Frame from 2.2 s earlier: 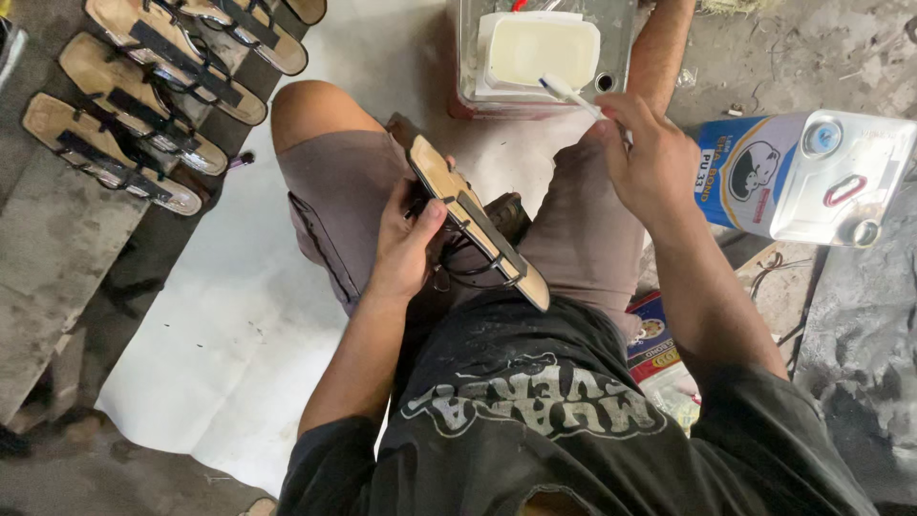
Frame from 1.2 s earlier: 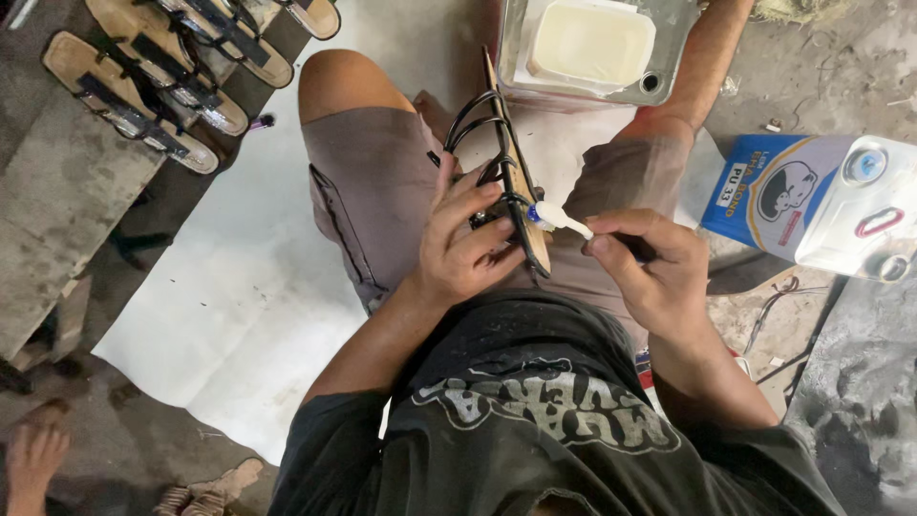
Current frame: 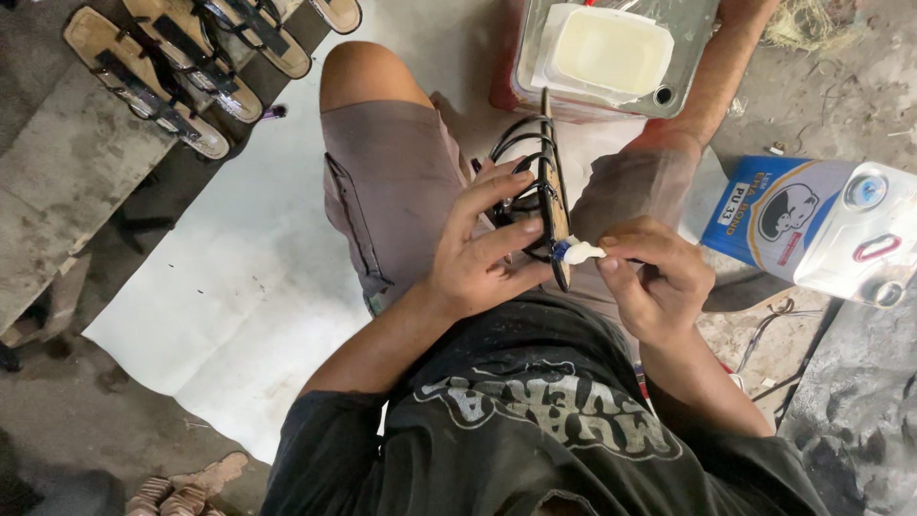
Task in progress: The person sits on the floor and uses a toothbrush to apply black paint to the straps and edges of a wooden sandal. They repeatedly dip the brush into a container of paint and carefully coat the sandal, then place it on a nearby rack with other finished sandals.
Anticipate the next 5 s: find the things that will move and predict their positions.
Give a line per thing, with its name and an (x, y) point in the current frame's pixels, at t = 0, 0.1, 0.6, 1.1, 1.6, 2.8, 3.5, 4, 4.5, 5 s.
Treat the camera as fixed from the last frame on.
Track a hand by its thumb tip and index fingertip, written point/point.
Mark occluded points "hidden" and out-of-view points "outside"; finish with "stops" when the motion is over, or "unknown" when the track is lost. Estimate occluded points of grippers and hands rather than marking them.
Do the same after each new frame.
tan-soled sandal with black straps: (549, 193) (556, 204) (569, 222) (533, 220) (546, 206) (574, 251) (552, 256) (554, 243) (546, 238) (541, 251)
white and blue toothbrush: (602, 254) (606, 256) (615, 265) (652, 78) (664, 173) (637, 207) (623, 246) (631, 231) (629, 250) (601, 226)
left hand: (563, 272)/(538, 225) (566, 276)/(536, 215) (571, 296)/(546, 203) (468, 160)/(525, 171) (517, 202)/(519, 132) (558, 274)/(560, 179) (525, 232)/(518, 144) (538, 244)/(526, 154) (523, 242)/(509, 148) (476, 193)/(501, 130)
right hand: (607, 256)/(613, 249) (612, 254)/(618, 247) (617, 266)/(624, 256) (659, 74)/(653, 62) (668, 183)/(672, 168) (642, 209)/(656, 198) (626, 237)/(639, 228) (640, 225)/(652, 218) (634, 241)/(644, 236) (603, 228)/(611, 220)

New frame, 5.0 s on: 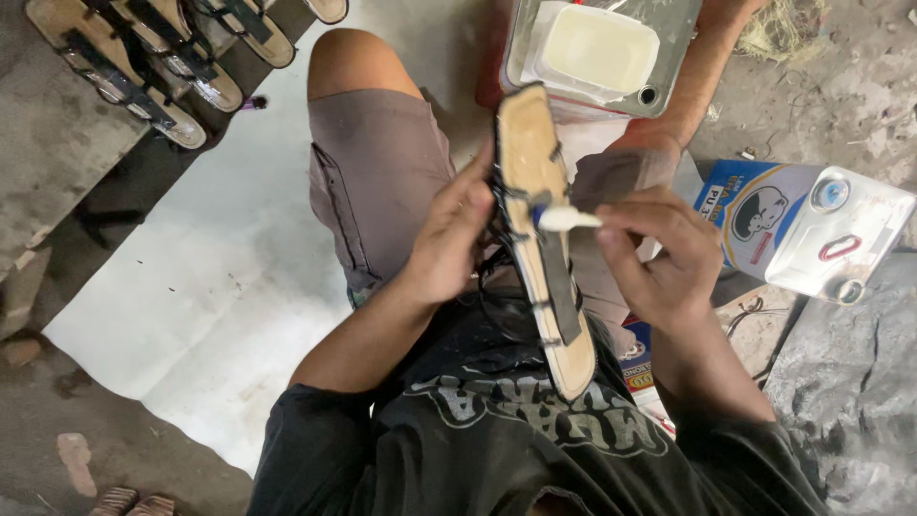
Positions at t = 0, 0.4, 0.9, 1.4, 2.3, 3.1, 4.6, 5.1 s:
tan-soled sandal with black straps: (545, 244) (525, 268) (531, 266) (544, 241) (540, 236) (547, 237) (527, 175) (539, 112)
white and blue toothbrush: (602, 222) (604, 157) (657, 73) (592, 230) (600, 244) (608, 261) (684, 258) (632, 217)
left hand: (485, 181)/(508, 121) (482, 176)/(548, 185) (486, 199)/(520, 176) (517, 209)/(510, 137) (508, 208)/(500, 135) (530, 282)/(503, 135) (495, 216)/(438, 99) (482, 166)/(519, 112)
right hand: (603, 224)/(613, 216) (618, 167)/(621, 160) (678, 89)/(671, 78) (602, 232)/(602, 217) (606, 242)/(612, 232) (615, 261)/(622, 252) (626, 287)/(608, 250) (589, 230)/(582, 200)

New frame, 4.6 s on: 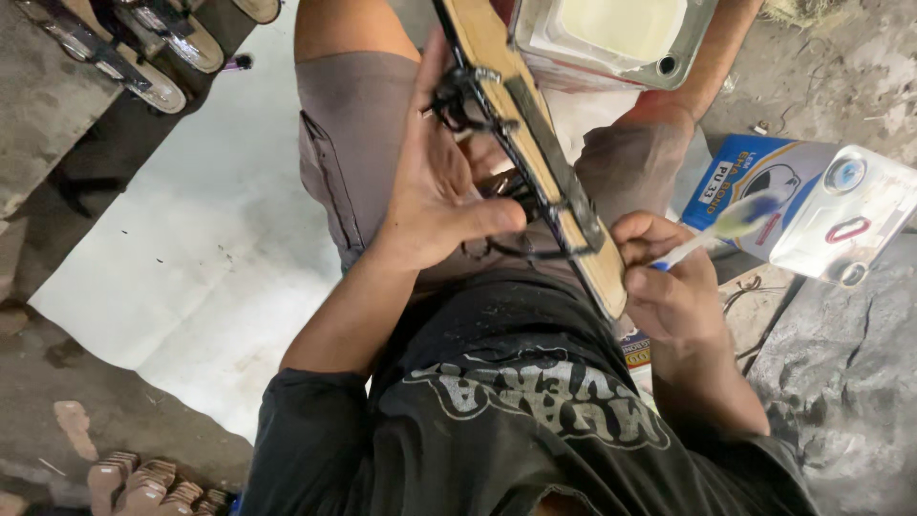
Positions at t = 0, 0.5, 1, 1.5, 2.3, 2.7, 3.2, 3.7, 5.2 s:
tan-soled sandal with black straps: (530, 151) (544, 76) (497, 104) (538, 109) (525, 126) (535, 127) (530, 125) (532, 122) (574, 144)
white and blue toothbrush: (699, 241) (644, 195) (672, 38) (595, 214) (605, 219) (616, 230) (610, 237) (614, 230) (715, 67)
left hand: (494, 201)/(428, 63) (480, 142)/(521, 77) (456, 143)/(495, 111) (508, 191)/(524, 134) (512, 191)/(511, 119) (521, 197)/(523, 125) (517, 193)/(513, 121) (523, 204)/(516, 127) (577, 199)/(545, 114)
right hand: (635, 272)/(616, 230) (596, 210)/(589, 175) (693, 58)/(688, 40) (596, 223)/(598, 200) (614, 222)/(621, 210) (621, 225)/(628, 216) (610, 231)/(624, 226) (614, 230)/(630, 223) (715, 85)/(730, 63)

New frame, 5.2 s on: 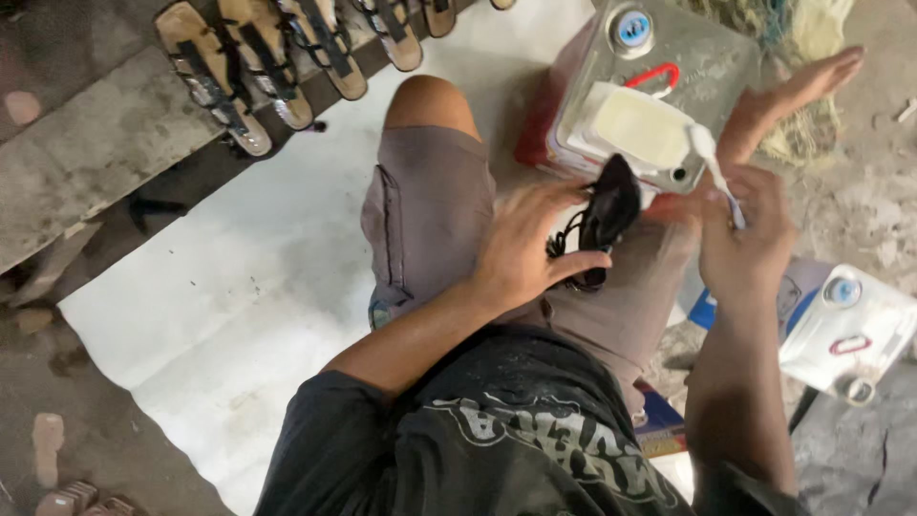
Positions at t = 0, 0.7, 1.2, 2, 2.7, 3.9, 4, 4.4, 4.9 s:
tan-soled sandal with black straps: (606, 218) (576, 216) (590, 217) (604, 231) (617, 264) (600, 274) (600, 274) (599, 274) (599, 267)
white and blue toothbrush: (718, 176) (690, 211) (628, 279) (648, 299) (676, 251) (661, 252) (659, 257) (669, 255) (667, 267)
left hand: (605, 262)/(585, 192) (573, 259)/(552, 226) (579, 260)/(579, 275) (586, 269)/(597, 232) (593, 289)/(617, 214) (592, 261)/(606, 181) (592, 260)/(605, 180) (588, 259)/(605, 177) (588, 256)/(597, 177)
right hand: (718, 190)/(729, 175) (698, 220)/(704, 205) (629, 284)/(633, 266) (641, 301)/(649, 287) (673, 256)/(683, 246) (662, 251)/(673, 240) (661, 255)/(672, 245) (670, 248)/(683, 240) (662, 260)/(676, 249)

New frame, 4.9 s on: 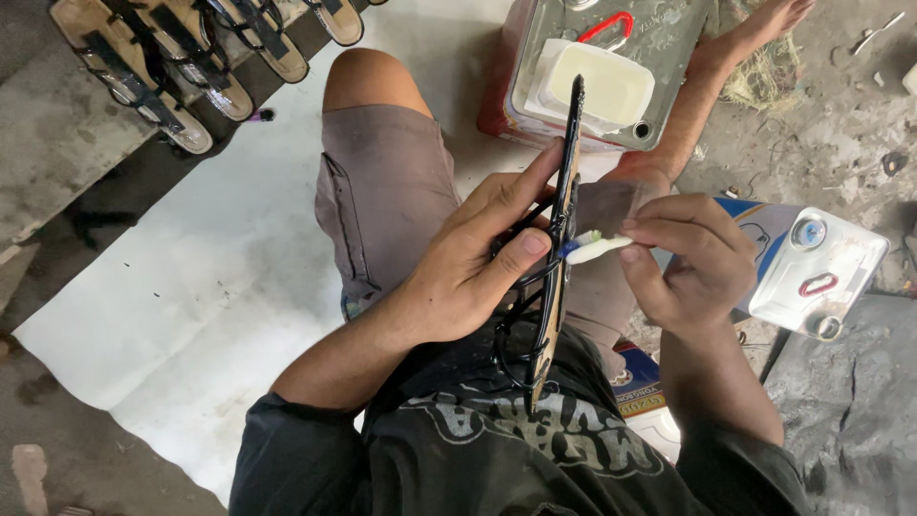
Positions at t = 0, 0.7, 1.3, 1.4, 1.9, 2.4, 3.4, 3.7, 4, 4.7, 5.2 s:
tan-soled sandal with black straps: (556, 251) (534, 265) (523, 250) (526, 250) (548, 240) (547, 240) (534, 203) (528, 203) (532, 205) (528, 202) (519, 200)
white and blue toothbrush: (628, 241) (652, 135) (651, 126) (645, 165) (596, 240) (606, 246) (615, 286) (615, 291) (618, 286) (620, 300) (622, 292)
left hand: (544, 241)/(546, 155) (506, 207)/(537, 174) (491, 211)/(504, 209) (498, 216)/(513, 217) (530, 247)/(538, 238) (534, 254)/(538, 246) (525, 227)/(531, 227) (515, 217)/(518, 224) (517, 226)/(520, 230) (507, 217)/(509, 222) (505, 221)/(503, 217)
right hand: (622, 234)/(635, 222) (650, 147)/(656, 136) (663, 141)/(661, 133) (661, 169)/(653, 156) (602, 243)/(607, 232) (616, 246)/(618, 237) (616, 280)/(622, 269) (618, 287)/(625, 278) (623, 279)/(628, 272) (623, 289)/(630, 286) (626, 284)/(633, 278)

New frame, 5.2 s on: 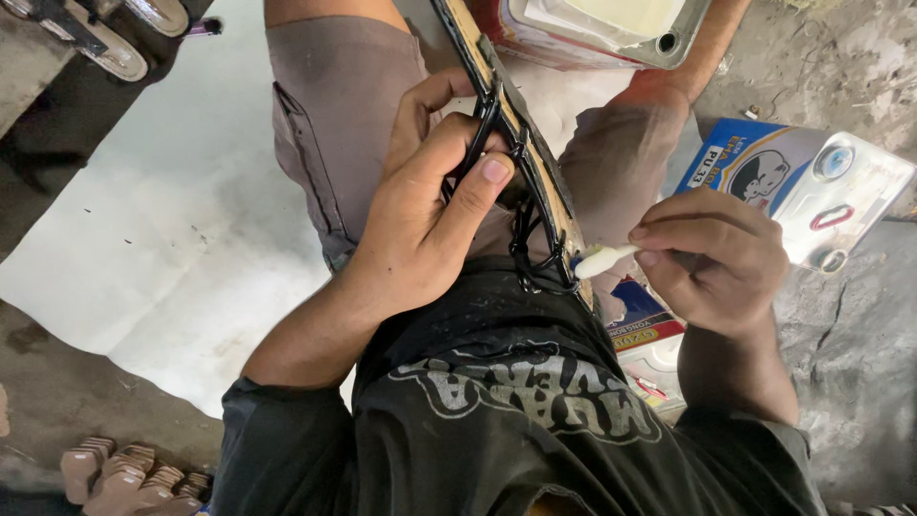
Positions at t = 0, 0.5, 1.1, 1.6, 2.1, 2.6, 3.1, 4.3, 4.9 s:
tan-soled sandal with black straps: (519, 140) (517, 137) (476, 118) (586, 91) (549, 100) (107, 90) (95, 58) outside outside
white and blue toothbrush: (635, 248) (639, 256) (656, 117) (820, 59) (635, 67) (639, 30) (611, 23) hidden (502, 99)
left hand: (501, 171)/(497, 162) (497, 159)/(493, 160) (506, 183)/(482, 94) (530, 251)/(514, 204) (425, 223)/(330, 122) (91, 128)/outside (43, 78)/outside unknown
right hand: (639, 237)/(649, 231) (644, 242)/(649, 239) (647, 172)/(579, 154) (782, 115)/(751, 70) (563, 203)/(585, 129) (585, 58)/(604, 53) (559, 47)/(576, 39) unknown

